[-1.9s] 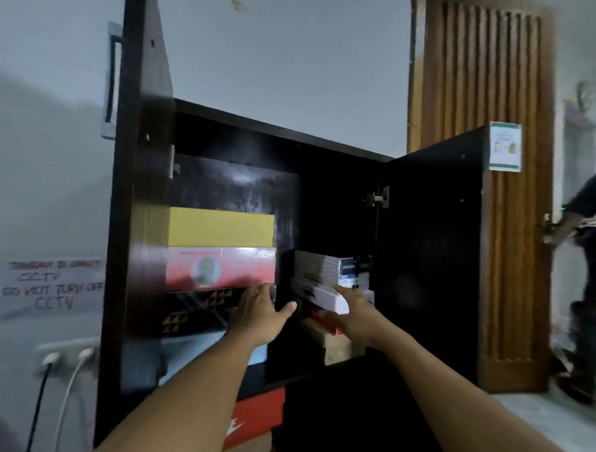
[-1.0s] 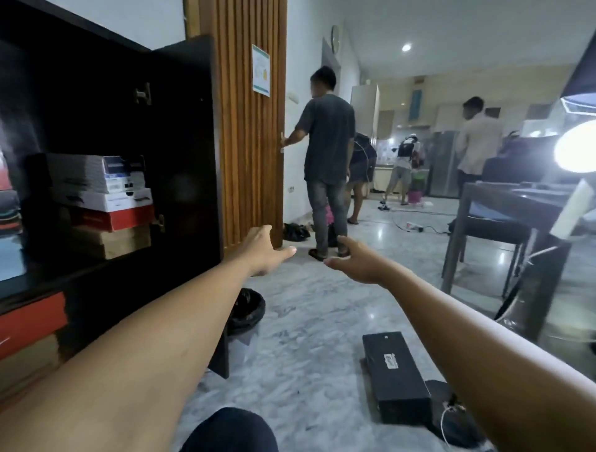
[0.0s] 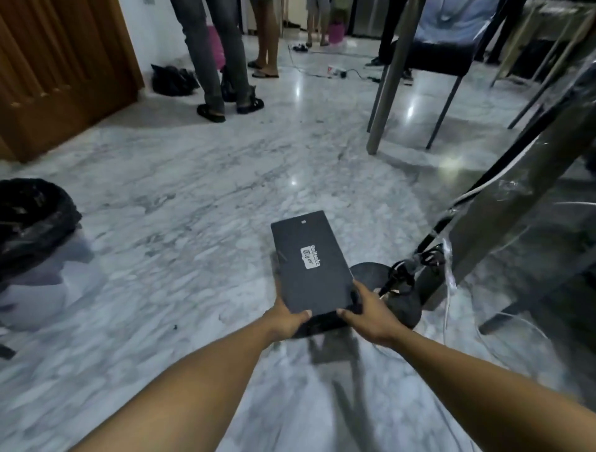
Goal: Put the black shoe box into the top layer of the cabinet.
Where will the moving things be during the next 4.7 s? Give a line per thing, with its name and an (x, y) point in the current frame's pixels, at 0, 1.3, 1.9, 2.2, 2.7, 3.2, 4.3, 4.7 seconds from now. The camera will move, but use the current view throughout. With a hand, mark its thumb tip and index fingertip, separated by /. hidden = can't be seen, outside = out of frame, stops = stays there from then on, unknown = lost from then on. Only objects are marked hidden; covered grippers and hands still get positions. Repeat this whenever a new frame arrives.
black Onitsuka Tiger shoe box: (312, 268) (256, 317) (269, 311) (270, 311) (185, 261) hidden hidden hidden
left hand: (314, 311)/(295, 296) (285, 356)/(267, 331) (250, 347)/(244, 310) (218, 356)/(206, 308) (133, 315)/(97, 237) unknown
right hand: (338, 312)/(345, 283) (305, 338)/(317, 291) (322, 356)/(319, 296) (317, 354)/(332, 305) (258, 288)/(280, 239) unknown

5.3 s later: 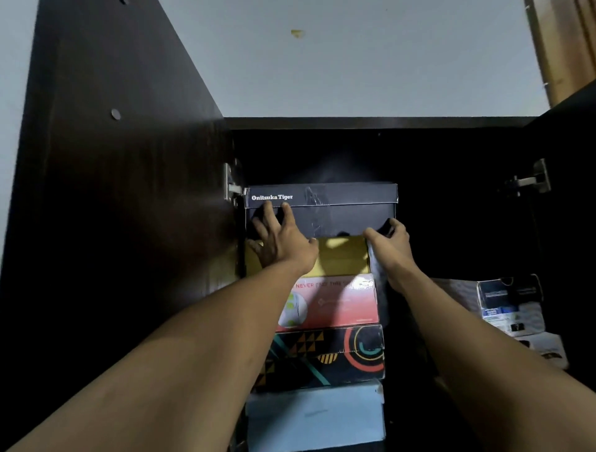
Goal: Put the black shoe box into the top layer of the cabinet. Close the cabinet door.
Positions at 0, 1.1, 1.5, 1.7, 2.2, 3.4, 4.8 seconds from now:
black Onitsuka Tiger shoe box: (321, 210) (304, 211) (304, 211) (304, 211) hidden hidden hidden
dark wooden cabinet door with silver handle: (126, 224) (126, 224) (126, 224) (126, 224) (126, 224) (324, 327) (308, 306)
left hand: (313, 238)/(283, 202) (315, 265)/(286, 238) (353, 256)/(322, 233) (377, 224)/(339, 202) unknown
right hand: (361, 229)/(383, 221) (339, 256)/(352, 232) (369, 255)/(382, 225) (393, 249)/(410, 212) outside (404, 248)/(413, 162) outside

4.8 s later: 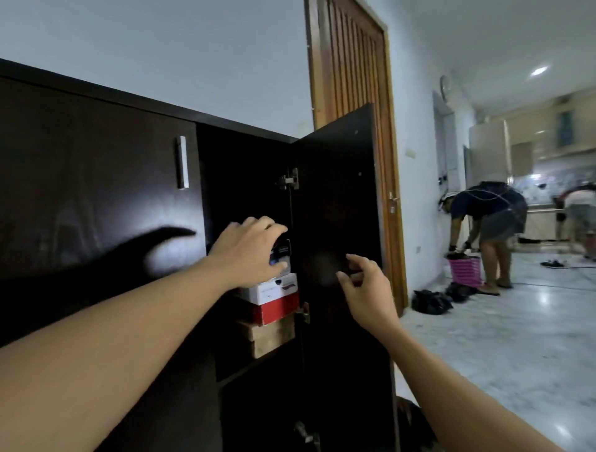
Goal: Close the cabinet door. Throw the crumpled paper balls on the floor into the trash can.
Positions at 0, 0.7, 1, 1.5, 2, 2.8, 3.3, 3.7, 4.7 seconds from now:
dark wooden cabinet door with silver handle: (343, 284) (345, 305) (309, 287) (274, 285) (263, 281) outside stops
left hand: (289, 263)/(287, 224) (387, 261)/(386, 241) (325, 275)/(316, 260) (243, 282)/(240, 260) (221, 309)/(217, 257) outside/(154, 389) outside outside outside
right hand: (339, 272)/(346, 255) (384, 294)/(382, 292) (319, 308)/(321, 300) (241, 318)/(254, 297) (229, 343)/(234, 304) (225, 421)/(240, 360) outside outside unknown

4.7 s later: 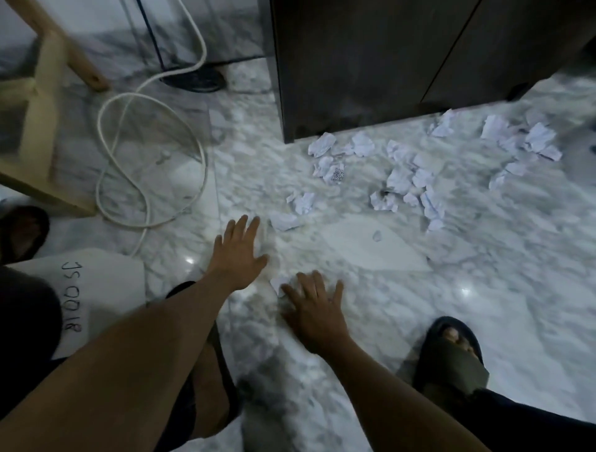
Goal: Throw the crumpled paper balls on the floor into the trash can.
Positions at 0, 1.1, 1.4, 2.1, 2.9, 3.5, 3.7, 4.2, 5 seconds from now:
bunch of crumpled white paper: (303, 200) (332, 206) (329, 207) (327, 203) (325, 206) (328, 202) (329, 204) (327, 203) (327, 187)
bunch of crumpled white paper: (410, 188) (375, 189) (372, 199) (383, 199) (357, 195) (375, 188) (368, 190) (358, 183) (360, 184)
left hand: (269, 253)/(255, 215) (340, 228)/(333, 196) (337, 221)/(332, 191) (334, 219)/(329, 195) (333, 218)/(332, 204) (333, 215)/(332, 186) (333, 215)/(334, 187) (333, 216)/(333, 182) (341, 198)/(330, 192)
right hand: (284, 315)/(288, 291) (384, 183)/(392, 168) (340, 157)/(341, 140) (389, 205)/(393, 168) (362, 207)/(366, 204) (372, 204)/(391, 175) (356, 231)/(372, 174) (350, 195)/(362, 164) (360, 186)/(362, 174)

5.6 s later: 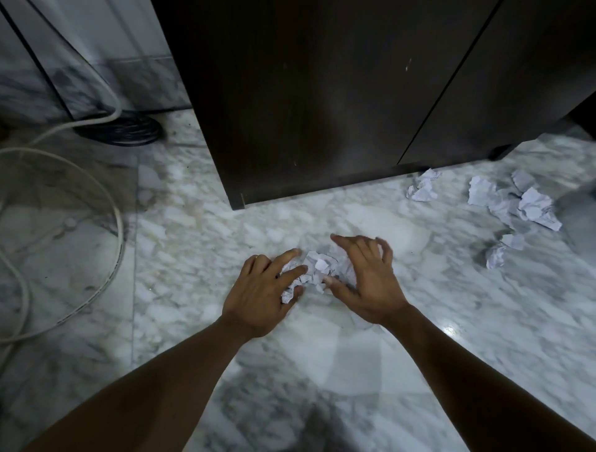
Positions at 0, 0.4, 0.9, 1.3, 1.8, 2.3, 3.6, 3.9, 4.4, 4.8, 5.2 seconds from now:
bunch of crumpled white paper: (291, 280) (293, 282) (290, 285) (283, 286) (286, 293) (284, 290) (484, 276) hidden outside outside outside
bunch of crumpled white paper: (331, 268) (337, 275) (323, 268) (328, 266) (331, 282) (334, 280) outside hidden hidden outside outside
left hand: (300, 285)/(304, 265) (299, 284)/(302, 266) (298, 285)/(299, 271) (290, 282)/(294, 268) (312, 302)/(296, 281) (293, 283)/(293, 278) (527, 276)/(524, 260) unknown
right hand: (327, 272)/(334, 236) (329, 313)/(339, 247) (312, 282)/(308, 257) (327, 271)/(326, 259) (304, 299)/(319, 264) (316, 282)/(324, 270) outside unknown

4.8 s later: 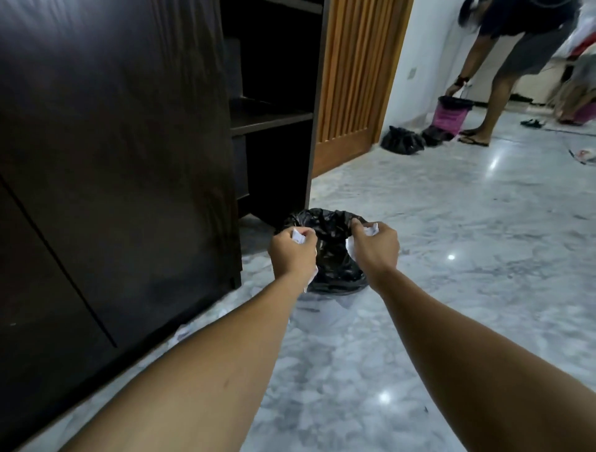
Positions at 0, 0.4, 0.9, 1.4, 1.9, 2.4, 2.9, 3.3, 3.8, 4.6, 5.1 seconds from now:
bunch of crumpled white paper: (299, 239) (309, 220) hidden hidden hidden hidden hidden hidden hidden hidden hidden
bunch of crumpled white paper: (361, 238) (338, 237) hidden hidden hidden hidden hidden hidden hidden hidden hidden
left hand: (310, 236)/(315, 240) (321, 203)/(309, 217) (317, 199)/(317, 212) (322, 206)/(317, 223) (323, 199)/(313, 204) (323, 215)/(320, 230) (315, 217)/(315, 233) (306, 215)/(308, 228) (275, 207)/(296, 217) (293, 203)/(303, 221) (307, 237)/(295, 228)
right hand: (355, 218)/(356, 234) (365, 197)/(358, 225) (366, 204)/(355, 219) (366, 208)/(349, 222) (365, 206)/(349, 220) (343, 225)/(333, 238) (332, 241)/(328, 236) (326, 245)/(311, 250) (320, 250)/(311, 255) (317, 253)/(314, 258) (350, 233)/(352, 223)

